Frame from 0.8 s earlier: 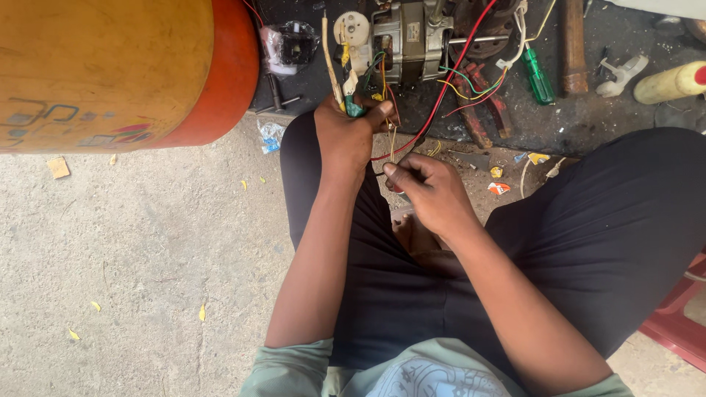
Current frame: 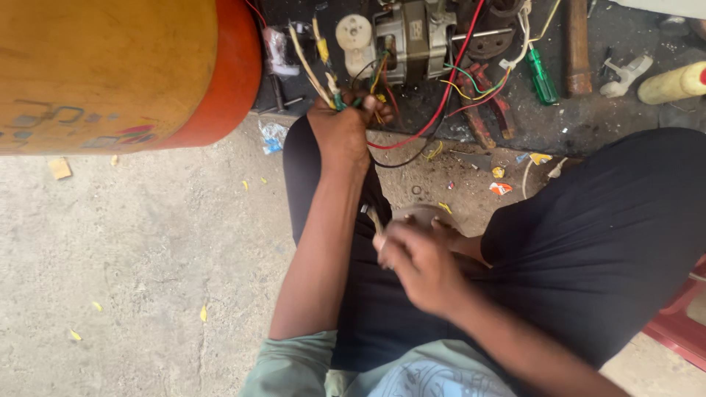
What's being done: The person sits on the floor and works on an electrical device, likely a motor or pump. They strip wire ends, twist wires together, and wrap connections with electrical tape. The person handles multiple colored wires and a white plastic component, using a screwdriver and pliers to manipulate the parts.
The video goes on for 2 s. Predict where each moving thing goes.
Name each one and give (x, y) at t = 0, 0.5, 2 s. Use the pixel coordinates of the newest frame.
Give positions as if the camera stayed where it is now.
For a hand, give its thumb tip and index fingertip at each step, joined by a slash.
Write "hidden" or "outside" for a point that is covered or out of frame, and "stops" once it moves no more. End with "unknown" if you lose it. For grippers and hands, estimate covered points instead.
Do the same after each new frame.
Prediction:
bundle of cream, green and yellow-taped wires: (331, 88) (332, 126) (373, 161)
small round component with cream wire leads: (376, 226) (463, 176) (433, 193)
left hand: (373, 100)/(355, 99) (379, 125)/(366, 128) (427, 179)/(392, 180)
right hand: (379, 239)/(388, 255) (462, 179)/(454, 175) (441, 189)/(442, 184)

